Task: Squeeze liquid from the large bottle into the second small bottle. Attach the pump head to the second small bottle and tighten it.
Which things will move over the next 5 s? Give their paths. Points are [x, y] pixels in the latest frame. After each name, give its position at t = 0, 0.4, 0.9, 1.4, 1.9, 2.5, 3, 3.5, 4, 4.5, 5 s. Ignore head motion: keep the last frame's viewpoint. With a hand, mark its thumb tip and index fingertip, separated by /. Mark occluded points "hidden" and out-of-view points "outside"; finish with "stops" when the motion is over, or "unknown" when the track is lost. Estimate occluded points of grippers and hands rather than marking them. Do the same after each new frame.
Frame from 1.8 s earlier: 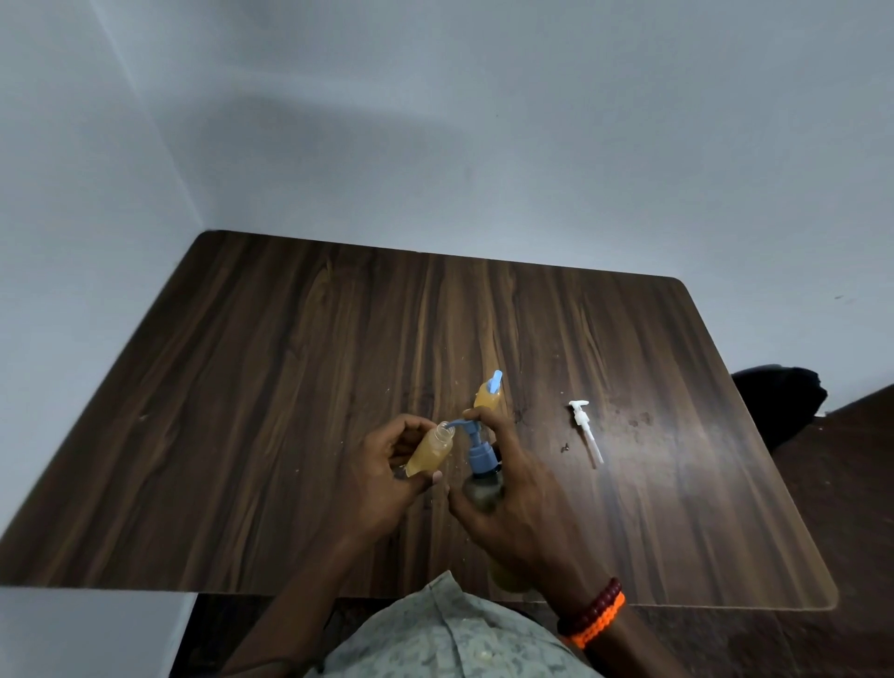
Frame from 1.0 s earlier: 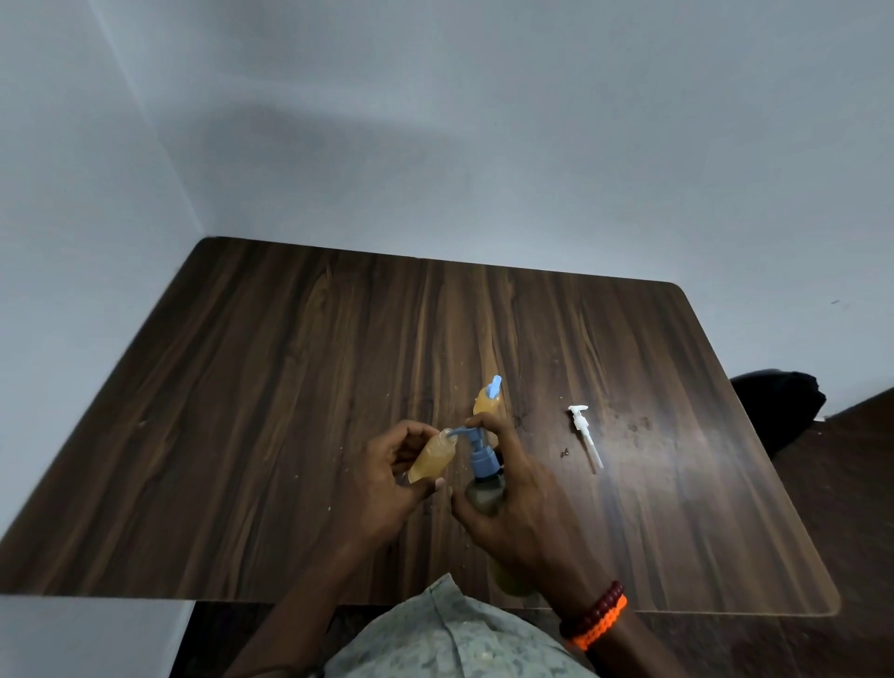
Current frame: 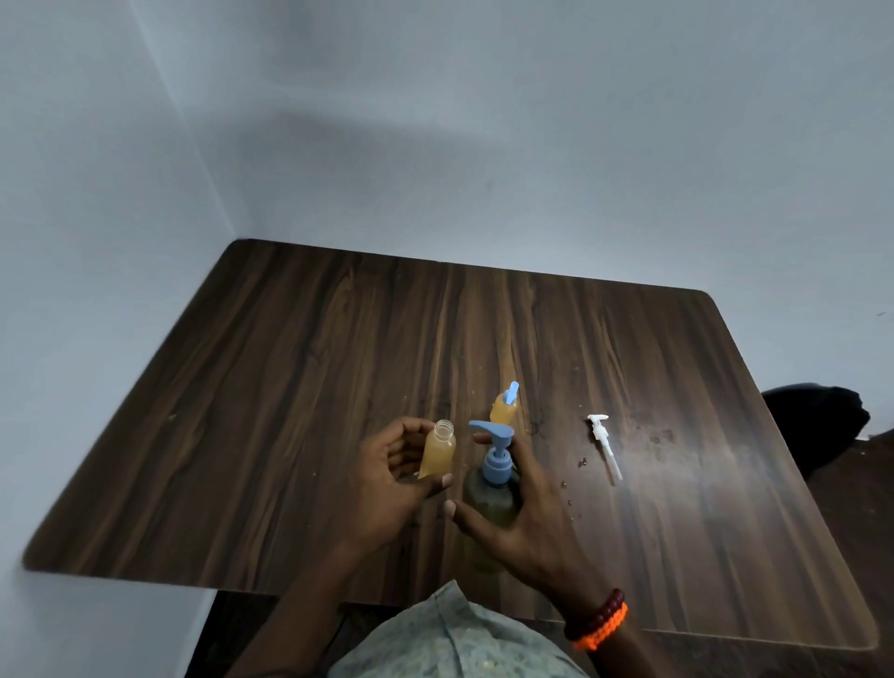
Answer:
large bottle with blue pump: [492, 496] [459, 427] [414, 404] [409, 413] stops
small clear bottle of amber liquid: [439, 453] [395, 445] [381, 446] [415, 443] [545, 446] [584, 445] [610, 448] [612, 434] [601, 430] stops
white pump head with tube: [602, 435] [602, 435] [602, 435] [602, 435] [606, 425] [613, 406] [697, 352] [660, 377] [638, 384] [633, 387] [635, 391]
left hand: [446, 481]/[435, 435] [407, 474]/[392, 426] [391, 475]/[379, 428] [430, 473]/[420, 427] [552, 474]/[546, 432] [593, 471]/[584, 429] [617, 468]/[615, 430] [620, 456]/[615, 409] [611, 447]/[607, 405] stops
right hand: [452, 501]/[477, 433] [426, 439]/[445, 404] [388, 420]/[408, 390] [428, 467]/[449, 420] [600, 431]/[603, 420] [612, 400]/[613, 395] [704, 361]/[702, 336] [664, 393]/[662, 364] [633, 402]/[629, 388] [629, 408]/[627, 382] [627, 408]/[628, 376]

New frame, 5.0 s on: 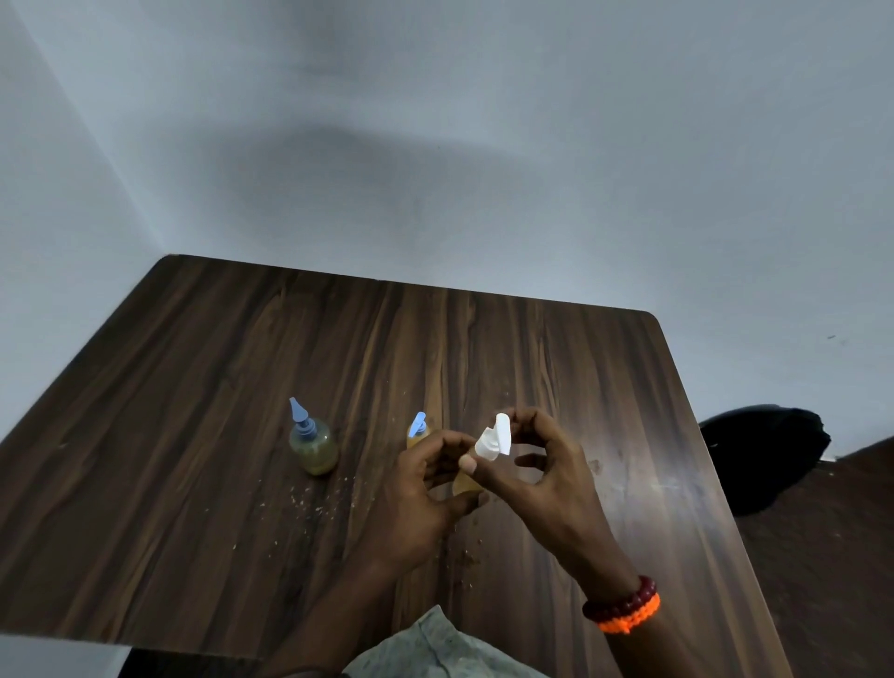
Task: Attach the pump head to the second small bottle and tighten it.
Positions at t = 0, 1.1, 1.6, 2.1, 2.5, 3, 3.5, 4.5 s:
large bottle with blue pump: [313, 446] [313, 446] [313, 446] [313, 446] [313, 446] [313, 446] [313, 446] [332, 443]
small clear bottle of amber liquid: [468, 479] [469, 477] [471, 485] [471, 479] [464, 474] [479, 458] [487, 430] [480, 440]
white pump head with tube: [493, 439] [494, 438] [501, 450] [492, 440] [486, 435] [502, 420] [502, 399] [489, 413]
left hand: [482, 491]/[479, 445] [482, 495]/[479, 445] [484, 502]/[477, 456] [484, 501]/[478, 449] [480, 478]/[480, 443] [496, 457]/[485, 429] [354, 487]/[331, 495] [327, 430]/[324, 423]
right hand: [478, 459]/[492, 421] [479, 456]/[487, 423] [476, 459]/[487, 452] [479, 453]/[486, 448] [471, 449]/[485, 448] [491, 439]/[496, 430] [494, 418]/[497, 409] [477, 437]/[494, 417]

